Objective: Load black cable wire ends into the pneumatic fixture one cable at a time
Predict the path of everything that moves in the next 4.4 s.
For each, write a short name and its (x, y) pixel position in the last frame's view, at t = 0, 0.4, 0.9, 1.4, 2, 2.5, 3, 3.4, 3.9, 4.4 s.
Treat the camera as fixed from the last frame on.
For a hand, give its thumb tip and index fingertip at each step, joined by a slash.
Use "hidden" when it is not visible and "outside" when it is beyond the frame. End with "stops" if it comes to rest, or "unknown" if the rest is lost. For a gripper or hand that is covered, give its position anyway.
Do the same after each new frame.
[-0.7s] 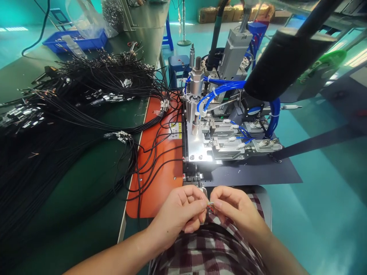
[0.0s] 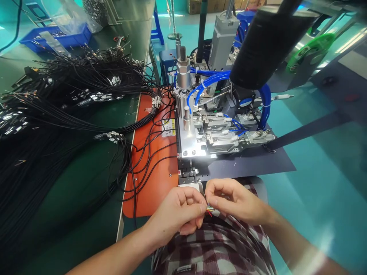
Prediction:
black cable with metal connector: (208, 207) (201, 193) (201, 193) (200, 191) (199, 191) (199, 191) (202, 195) (201, 191) (202, 195) (200, 180)
left hand: (209, 206)/(204, 210) (203, 190)/(198, 197) (201, 193)/(200, 200) (204, 189)/(197, 196) (204, 190)/(199, 197) (199, 193)/(200, 199) (206, 194)/(200, 202) (205, 191)/(198, 198) (198, 202)/(204, 207) (198, 181)/(198, 180)
right hand: (207, 199)/(214, 207) (203, 190)/(205, 196) (203, 191)/(206, 200) (200, 190)/(204, 197) (199, 190)/(203, 196) (199, 190)/(204, 200) (205, 193)/(208, 204) (204, 191)/(203, 195) (202, 190)/(207, 200) (203, 175)/(208, 183)

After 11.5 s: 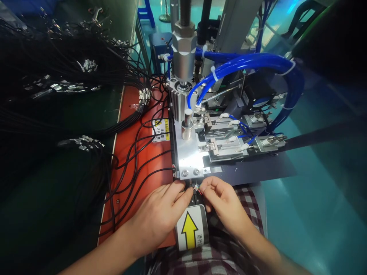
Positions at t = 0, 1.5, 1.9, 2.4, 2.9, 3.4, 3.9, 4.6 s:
left hand: (183, 200)/(192, 191) (183, 200)/(193, 191) (181, 200)/(192, 190) (184, 200)/(193, 189) (180, 199)/(193, 189) (181, 205)/(194, 191) (181, 205)/(194, 189) (144, 249)/(160, 213)

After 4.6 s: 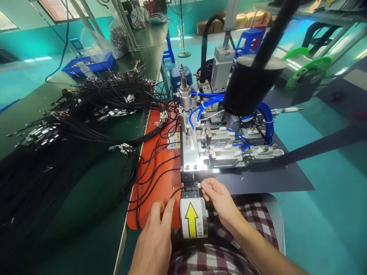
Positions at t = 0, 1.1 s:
left hand: (158, 224)/(171, 201) (157, 212)/(166, 191)
right hand: (201, 180)/(204, 190) (209, 182)/(206, 190)

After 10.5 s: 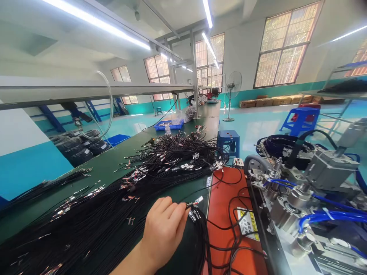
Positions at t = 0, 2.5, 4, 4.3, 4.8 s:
black cable with metal connector: (192, 205) (181, 188) hidden hidden hidden
left hand: (185, 208)/(187, 212) (197, 208)/(194, 225) unknown

